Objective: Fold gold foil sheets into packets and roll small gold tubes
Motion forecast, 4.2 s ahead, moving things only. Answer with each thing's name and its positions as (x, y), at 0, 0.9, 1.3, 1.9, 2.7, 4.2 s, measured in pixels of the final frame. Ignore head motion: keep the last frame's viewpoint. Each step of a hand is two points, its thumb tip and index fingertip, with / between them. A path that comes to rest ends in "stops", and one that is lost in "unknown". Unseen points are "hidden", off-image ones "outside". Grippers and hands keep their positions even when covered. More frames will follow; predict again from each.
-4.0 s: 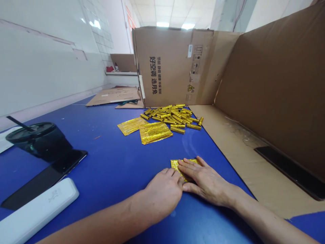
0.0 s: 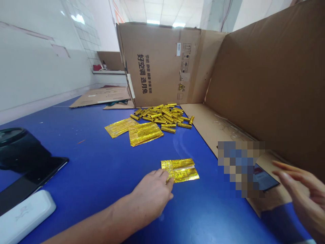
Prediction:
left hand: (171, 194)/(172, 184) (171, 195)/(172, 183) (170, 195)/(172, 183) (170, 193)/(173, 182) (169, 193)/(174, 182) (175, 190)/(177, 177)
right hand: (278, 177)/(269, 171) (194, 177)/(188, 165) (234, 146)/(232, 144) (246, 140)/(238, 142) (196, 196)/(188, 170) (187, 209)/(178, 184)

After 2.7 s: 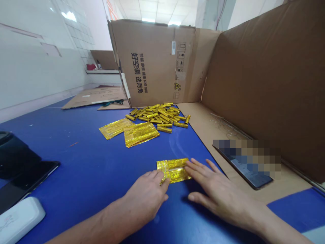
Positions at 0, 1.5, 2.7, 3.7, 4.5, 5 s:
folded gold foil sheet: (174, 170) (180, 173) (178, 174) (170, 177) (171, 178) (172, 184)
left hand: (165, 195)/(169, 183) (170, 191)/(172, 177) (169, 184)/(171, 180) (163, 194)/(173, 173) (163, 194)/(166, 175) (168, 198)/(167, 176)
right hand: (191, 197)/(183, 170) (182, 210)/(174, 185) (180, 210)/(176, 182) (167, 203)/(164, 165) (170, 204)/(166, 166) (233, 144)/(224, 141)

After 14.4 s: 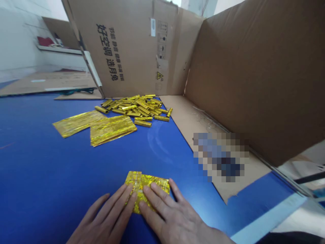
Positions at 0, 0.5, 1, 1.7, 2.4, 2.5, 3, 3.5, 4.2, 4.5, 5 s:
folded gold foil sheet: (146, 191) (147, 192) (146, 192) (149, 190) (146, 191) (146, 191) (140, 199) (140, 198) (140, 199) (142, 205) (145, 215)
left hand: outside/(139, 201) outside/(139, 199) outside/(139, 198) outside/(142, 205) outside/(142, 215) outside/(141, 215) outside/(135, 218) outside/(135, 218) outside/(137, 214) (132, 239)/(135, 216) outside/(137, 219)
right hand: (149, 233)/(138, 206) outside/(138, 206) outside/(137, 206) outside/(144, 195) (130, 236)/(133, 185) (131, 235)/(133, 185) (128, 225)/(133, 188) (131, 226)/(133, 187) (131, 222)/(134, 189) (131, 217)/(138, 207) (134, 214)/(134, 193)

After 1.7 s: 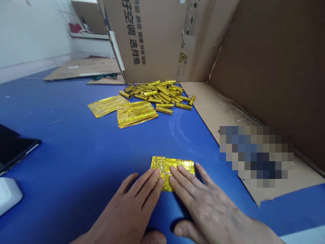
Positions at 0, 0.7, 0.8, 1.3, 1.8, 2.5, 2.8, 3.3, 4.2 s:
folded gold foil sheet: (172, 174) (170, 175) (170, 174) (164, 181) (164, 180) (164, 181) (166, 187) (169, 196) (169, 196)
left hand: (163, 232)/(165, 186) (169, 241)/(164, 195) (168, 240)/(164, 194) (162, 222)/(159, 196) (161, 220)/(160, 196) (158, 219)/(161, 193) (158, 213)/(159, 195) (158, 221)/(161, 197) (160, 226)/(162, 198)
right hand: (174, 226)/(167, 178) (158, 212)/(158, 167) (159, 210)/(157, 167) (156, 201)/(157, 170) (157, 203)/(157, 169) (158, 199)/(158, 171) (158, 195)/(162, 187) (160, 193)/(158, 174) (162, 193)/(159, 173)

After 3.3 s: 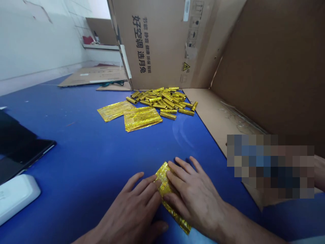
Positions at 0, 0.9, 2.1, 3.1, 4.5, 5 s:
folded gold foil sheet: (174, 197) (173, 196) (172, 198) (173, 198) (170, 205) (166, 207)
left hand: (163, 220)/(166, 198) (165, 225)/(167, 199) (160, 231)/(168, 194) (161, 231)/(168, 196) (166, 232)/(165, 201) (164, 232)/(163, 205)
right hand: (166, 193)/(164, 176) (167, 193)/(164, 175) (169, 191)/(161, 180) (169, 193)/(164, 183) (170, 189)/(165, 183) (166, 199)/(159, 178)

